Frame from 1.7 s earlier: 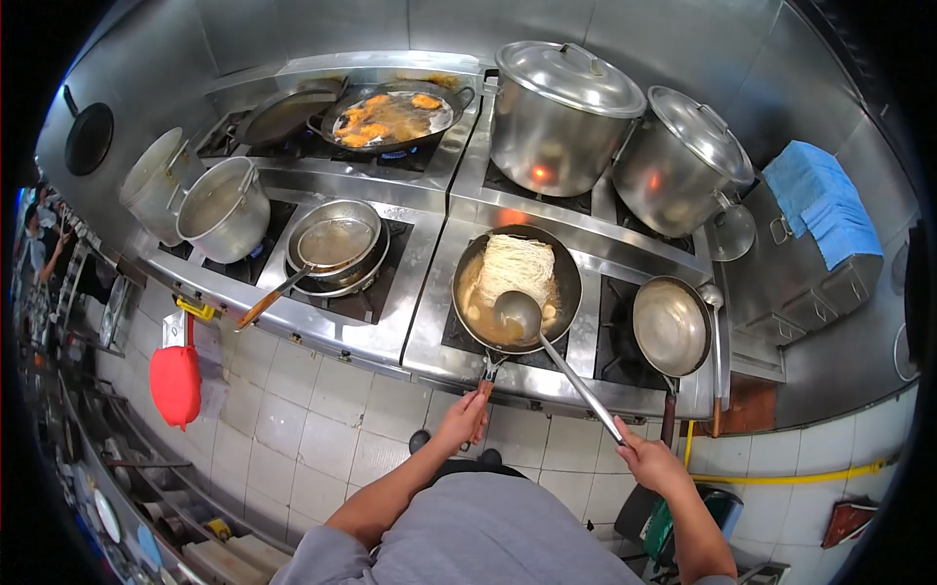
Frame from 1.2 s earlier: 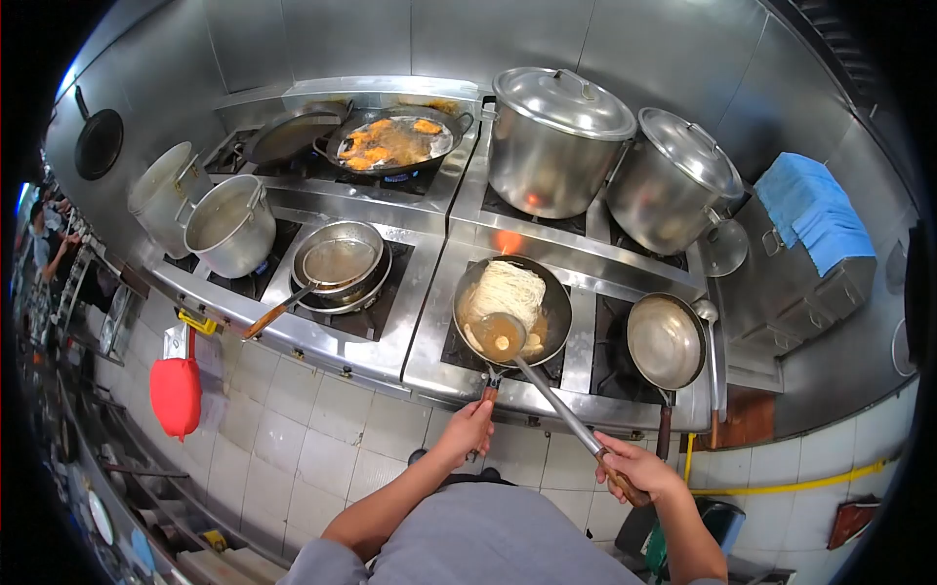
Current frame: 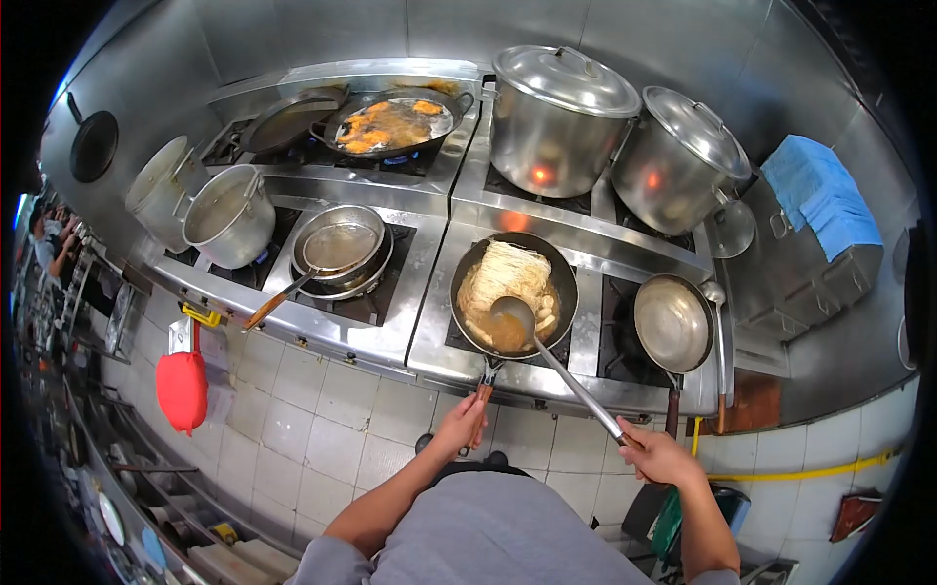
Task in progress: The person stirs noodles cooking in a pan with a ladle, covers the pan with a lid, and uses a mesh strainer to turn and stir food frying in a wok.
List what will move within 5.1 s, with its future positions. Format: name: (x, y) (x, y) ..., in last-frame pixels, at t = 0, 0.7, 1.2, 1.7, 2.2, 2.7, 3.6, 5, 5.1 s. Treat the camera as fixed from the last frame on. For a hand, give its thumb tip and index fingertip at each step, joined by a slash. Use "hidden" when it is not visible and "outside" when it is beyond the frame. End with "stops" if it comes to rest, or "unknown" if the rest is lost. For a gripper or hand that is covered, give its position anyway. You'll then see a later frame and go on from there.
long steel ladle with wooden grip: (568, 379) (565, 337) (567, 339) (591, 338) (577, 315) (565, 332) (582, 339) (570, 339) (567, 341)
block of pale noodles: (511, 278) (511, 278) (501, 303) (507, 299) (507, 299) (507, 299) (520, 307) (511, 312) (512, 311)
left hand: (481, 399)/(488, 394) (486, 387)/(492, 388) (487, 385)/(494, 387) (489, 385)/(495, 388) (492, 384)/(497, 386) stops
right hand: (623, 451)/(622, 420) (589, 414)/(594, 378) (613, 414)/(606, 378) (620, 418)/(626, 381) (612, 395)/(615, 361) (602, 390)/(599, 368) (613, 402)/(613, 369) (625, 411)/(616, 374) (621, 413)/(610, 376)

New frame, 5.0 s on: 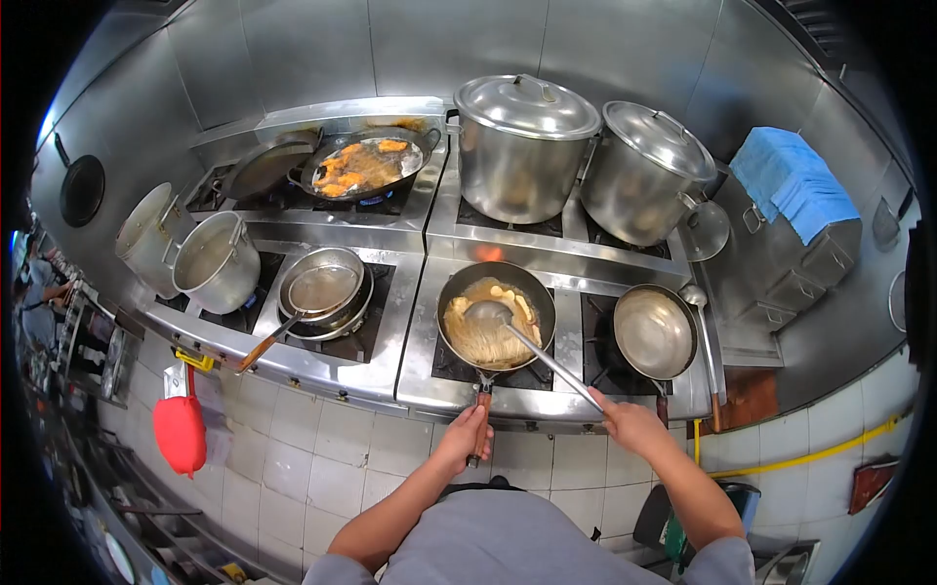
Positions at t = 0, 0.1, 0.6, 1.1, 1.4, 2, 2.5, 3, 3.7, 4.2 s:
long steel ladle with wooden grip: (548, 360) (545, 361) (569, 355) (550, 342) (568, 364) (530, 363) (539, 356) (537, 365) (559, 359) (544, 366)
right hand: (609, 422)/(597, 388) (606, 425)/(590, 391) (602, 406)/(599, 385) (614, 404)/(603, 372) (637, 418)/(621, 382) (590, 421)/(582, 387) (589, 416)/(582, 382) (592, 428)/(586, 391) (594, 420)/(591, 392) (577, 424)/(575, 397)

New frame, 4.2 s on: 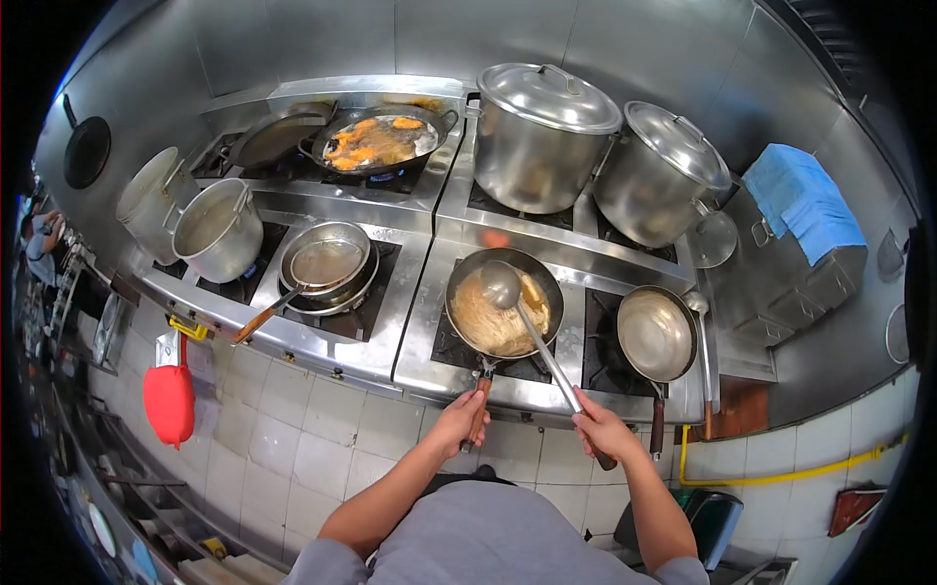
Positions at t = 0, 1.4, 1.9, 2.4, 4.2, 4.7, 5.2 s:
long steel ladle with wooden grip: (549, 358) (579, 391) (587, 359) (401, 367) hidden (107, 204) (212, 307)
left hand: (480, 390)/(486, 394) (478, 387)/(484, 391) (413, 494)/(408, 488) (318, 506)/(326, 508) unknown
right hand: (577, 420)/(576, 391) (623, 448)/(620, 419) (588, 457)/(595, 434) (392, 463)/(401, 433) unknown

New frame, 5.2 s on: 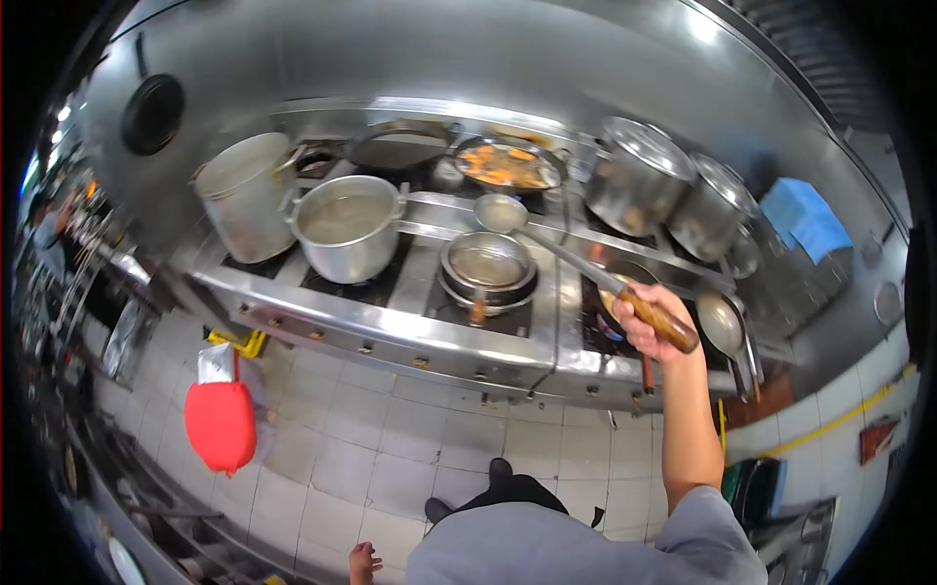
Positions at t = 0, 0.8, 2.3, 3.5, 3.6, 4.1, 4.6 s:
long steel ladle with wooden grip: (577, 263) (690, 342) hidden (577, 407) (624, 378) (708, 359) (706, 357)
sauce squeeze bottle: hidden hidden hidden hidden hidden (619, 414) (643, 324)
left hand: (368, 541)/(370, 540) (513, 488)/(508, 487) (512, 543)/(517, 547) unknown
right hand: (644, 284)/(633, 303) (698, 388)/(701, 358) (686, 391)/(684, 376) (607, 488)/(601, 475) (634, 459)/(626, 440) (720, 404)/(713, 391) (716, 399)/(714, 396)

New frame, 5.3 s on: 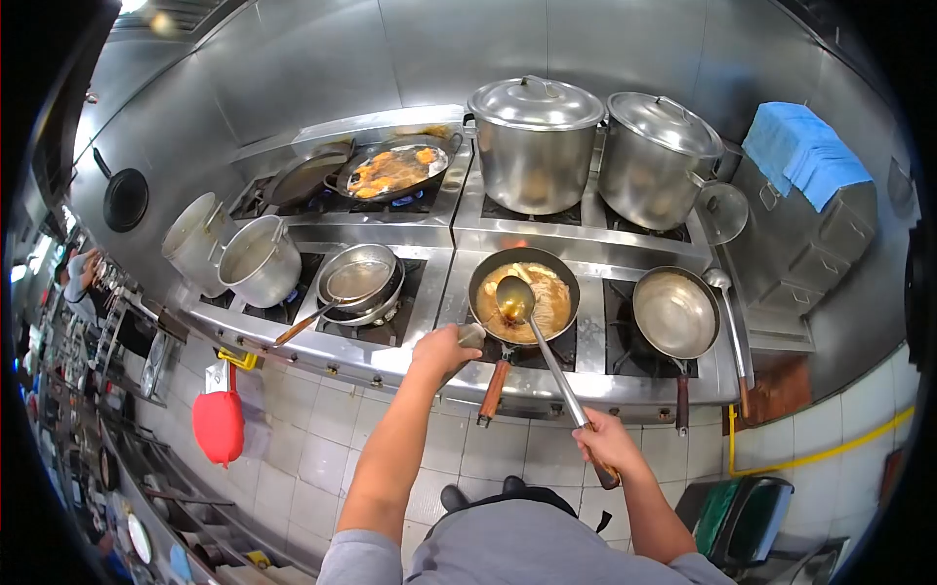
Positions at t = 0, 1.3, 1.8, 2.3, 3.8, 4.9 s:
long steel ladle with wooden grip: (558, 374) (558, 366) hidden hidden (551, 339) (573, 367)
sauce squeeze bottle: (467, 338) (321, 531) outside outside hidden hidden
left hand: (479, 353)/(456, 335) (320, 524)/(299, 515) unknown
right hand: (577, 432)/(573, 422) (560, 422)/(558, 398) unknown

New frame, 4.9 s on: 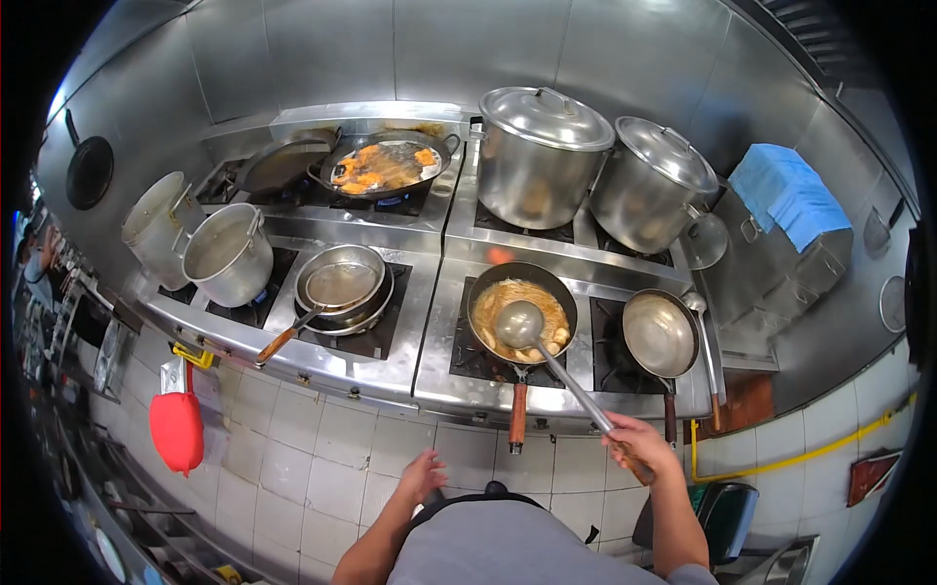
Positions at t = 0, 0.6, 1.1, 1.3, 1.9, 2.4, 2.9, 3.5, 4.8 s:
long steel ladle with wooden grip: (574, 388) (563, 371) (586, 378) (545, 355) (416, 350) stops
glass lid with black knob: (704, 241) (704, 241) (704, 241) (704, 241) (704, 241) (704, 241) (714, 231) (700, 242) (573, 313)
left hand: (427, 449)/(437, 453) (360, 505)/(360, 508) (360, 480)/(360, 481) (352, 493)/(352, 496) (401, 422)/(418, 421) (396, 440)/(407, 435) (494, 546)/(485, 548) outside outside
right hand: (611, 430)/(602, 409) (591, 417)/(588, 396) (590, 433)/(597, 403) (550, 425)/(558, 388) (414, 414)/(420, 381) (691, 297)/(692, 286) (712, 249)/(712, 234) (688, 234)/(685, 228) (574, 299)/(572, 288)

